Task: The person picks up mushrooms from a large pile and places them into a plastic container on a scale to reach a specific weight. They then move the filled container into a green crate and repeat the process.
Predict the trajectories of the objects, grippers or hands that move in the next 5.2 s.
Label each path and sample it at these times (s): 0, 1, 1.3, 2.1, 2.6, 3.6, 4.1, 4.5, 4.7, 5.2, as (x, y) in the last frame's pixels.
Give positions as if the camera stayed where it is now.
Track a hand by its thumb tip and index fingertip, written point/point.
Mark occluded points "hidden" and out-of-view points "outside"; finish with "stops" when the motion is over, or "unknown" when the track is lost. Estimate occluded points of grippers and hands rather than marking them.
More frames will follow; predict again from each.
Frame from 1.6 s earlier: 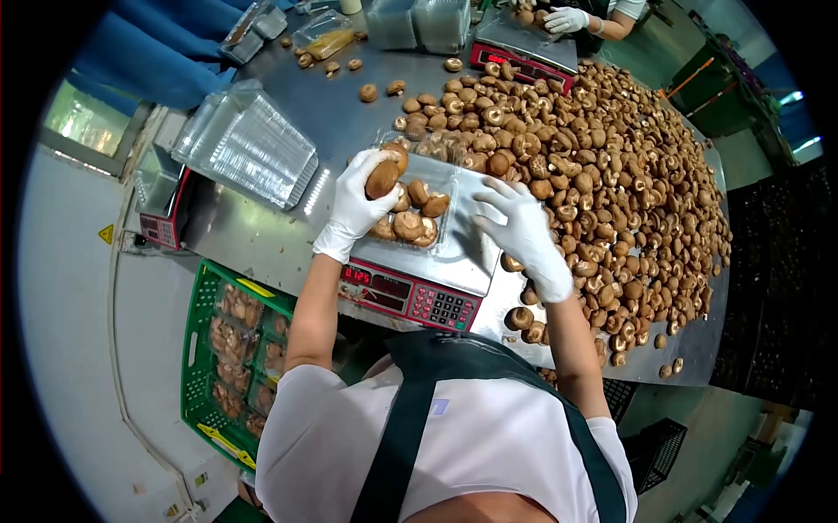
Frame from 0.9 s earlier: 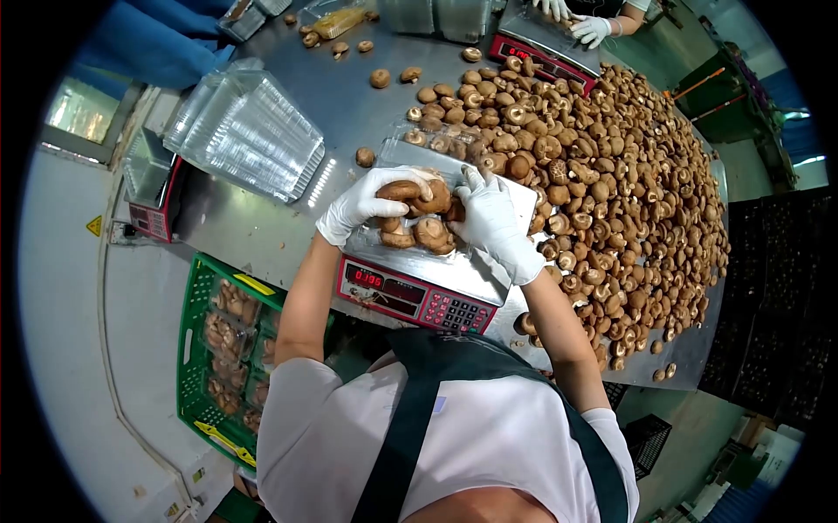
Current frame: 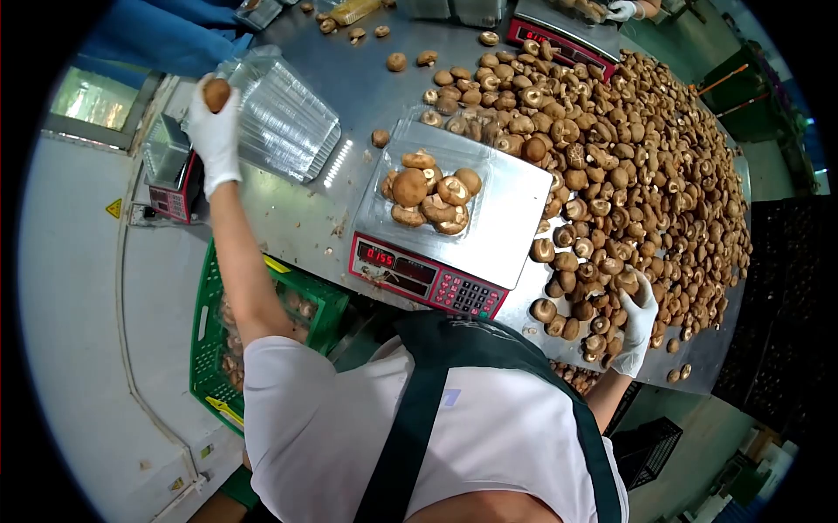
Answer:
clear clamshell full of mushrooms: (432, 191) (432, 191) (432, 191) (448, 189) (474, 193) (472, 199) stops
brown shiitake mushroom: (216, 94) (248, 86) stops
large round mushroom: (410, 187) (410, 187) (420, 165) hidden hidden hidden hidden hidden hidden hidden
left hand: (236, 87)/(215, 77) (410, 162)/(417, 145) (408, 155)/(415, 146) (461, 220)/(465, 179) (496, 227)/(496, 184) (457, 196)/(460, 171) (441, 191)/(442, 168) (446, 190)/(446, 168) (449, 195)/(447, 171) (449, 201)/(448, 179)
right hand: (620, 289)/(632, 270) (617, 401)/(619, 401) (605, 407)/(608, 413) (616, 200)/(626, 196) (592, 207)/(603, 192) (613, 187)/(618, 169) (629, 201)/(624, 185) (596, 194)/(614, 169) (580, 226)/(589, 199) (614, 277)/(612, 274)

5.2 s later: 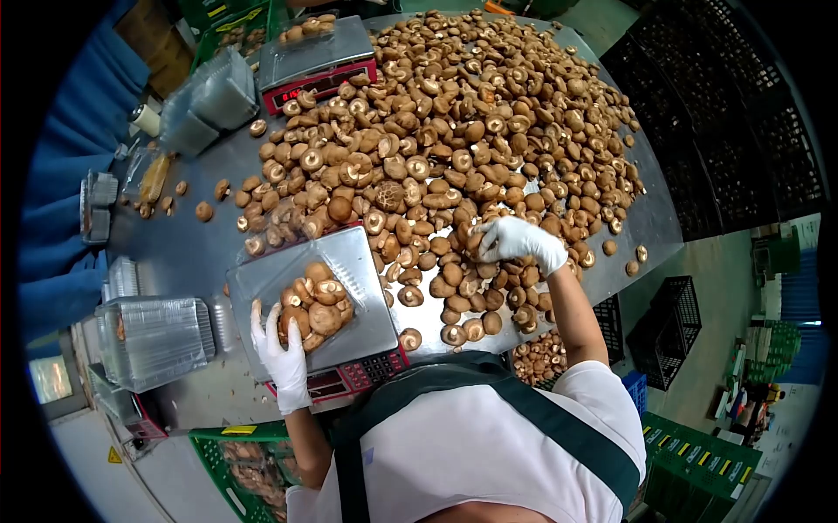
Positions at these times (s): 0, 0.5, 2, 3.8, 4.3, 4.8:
clear clamshell full of mushrooms: (312, 301) (312, 301) (307, 305) (328, 409) (269, 506) (250, 479)
left hand: (291, 323)/(278, 307) (290, 324)/(276, 308) (212, 283)/(216, 270) (311, 472)/(274, 440) outside/(269, 515) (228, 483)/(226, 489)
right hand: (488, 258)/(484, 256) (451, 170)/(451, 152) (370, 236)/(370, 207) (332, 378)/(326, 368) (330, 441)/(323, 437) (335, 420)/(336, 414)

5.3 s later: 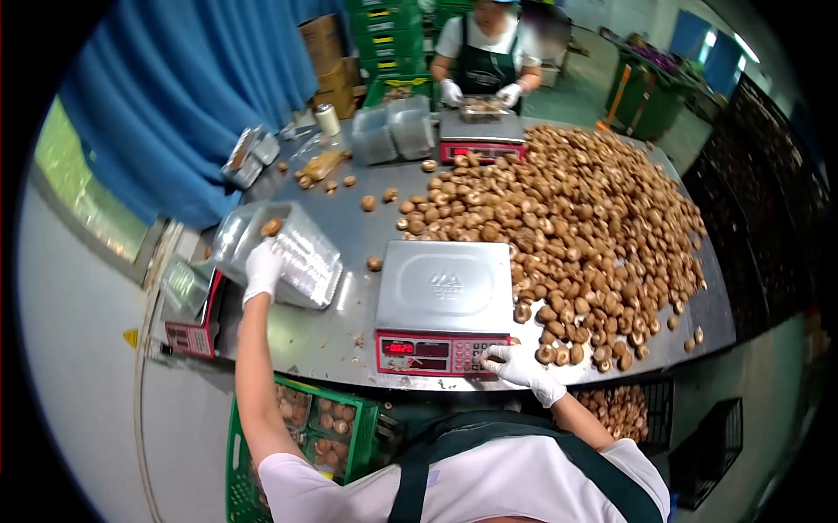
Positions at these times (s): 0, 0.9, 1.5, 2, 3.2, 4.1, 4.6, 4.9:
clear plastic clamshell container: (272, 238) (286, 198) (461, 278) stops
brown shiitake mushroom: (271, 228) (296, 172) (473, 275) stops
handful of brown mushrooms: hidden hidden hidden hidden (566, 321) (588, 319) stops
left hand: (280, 248)/(274, 242) (293, 213)/(286, 208) (468, 317)/(471, 305) (561, 316)/(563, 294) (558, 297)/(567, 306) (586, 302)/(595, 300) (583, 300)/(587, 302) (588, 303)/(593, 306)
right hand: (481, 363)/(481, 360) (558, 364)/(554, 364) (584, 348)/(583, 343) (578, 294)/(580, 284) (605, 278)/(602, 268) (616, 279)/(604, 268) (602, 251)/(603, 239) (604, 255)/(607, 242)

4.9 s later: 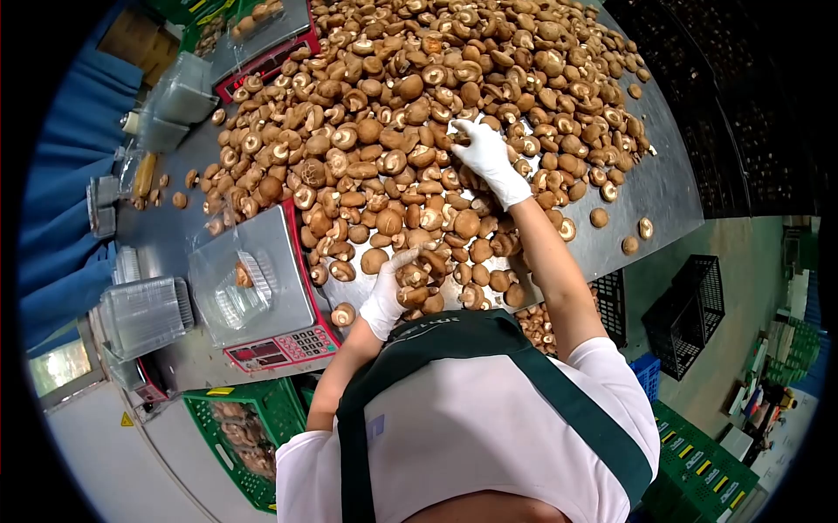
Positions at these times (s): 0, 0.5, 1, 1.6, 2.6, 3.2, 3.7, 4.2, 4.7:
handful of brown mushrooms: (418, 278) (420, 262) (406, 262) (410, 261) (389, 262) (307, 272) (229, 288) stops
pale brown mushroom: hidden hidden hidden hidden (408, 233) (452, 222) hidden hidden hidden
heap of loose mushrooms: hidden hidden hidden hidden hidden hidden (447, 260) (439, 255) (504, 274)
left hand: (413, 251)/(430, 247) (402, 234)/(430, 232) (397, 246)/(411, 243) (388, 241)/(417, 232) (356, 246)/(392, 223) (269, 269)/(291, 243) (235, 287)/(207, 270) (411, 317)/(378, 263) (484, 302)/(474, 243)
right hand: (452, 146)/(456, 123) (438, 242)/(422, 221) (421, 123)/(418, 98) (435, 131)/(439, 108) (416, 247)/(414, 213) (455, 225)/(452, 209) (442, 175)/(442, 164) (415, 180)/(428, 132) (520, 255)/(518, 231)

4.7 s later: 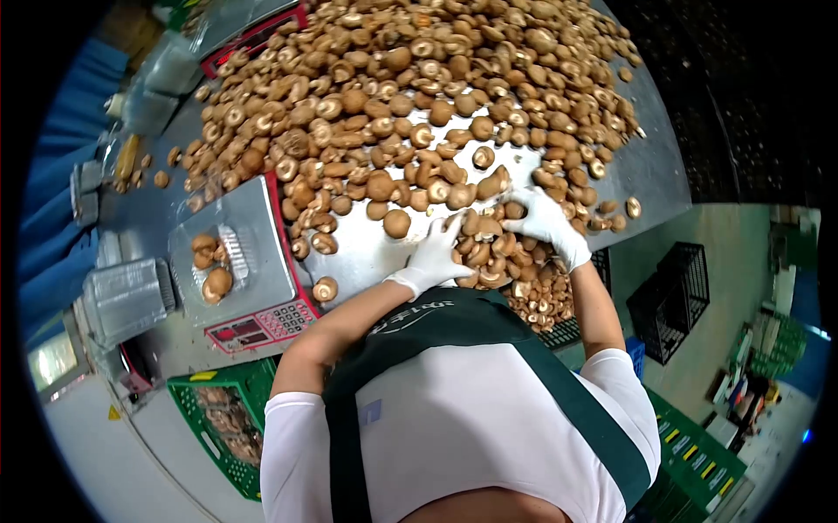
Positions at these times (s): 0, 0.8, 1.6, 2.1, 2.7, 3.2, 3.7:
heap of loose mushrooms: (491, 246) (538, 299) hidden hidden hidden hidden hidden
small cluster of mushrooms: hidden (523, 236) (536, 247) (562, 288) hidden hidden hidden
few brown mushrooms: hidden hidden hidden (532, 209) (532, 209) (439, 240) (428, 228)
left hand: (470, 275)/(460, 214) (442, 193)/(432, 155) (511, 279)/(531, 237) (503, 242)/(510, 220) (473, 241)/(478, 224) (446, 220)/(454, 219) (428, 206)/(444, 201)
right hand: (508, 227)/(505, 203) (506, 159)/(510, 145) (547, 260)/(545, 230) (585, 174)/(595, 162) (564, 199)/(572, 192) (485, 195)/(484, 179) (465, 176)/(466, 156)

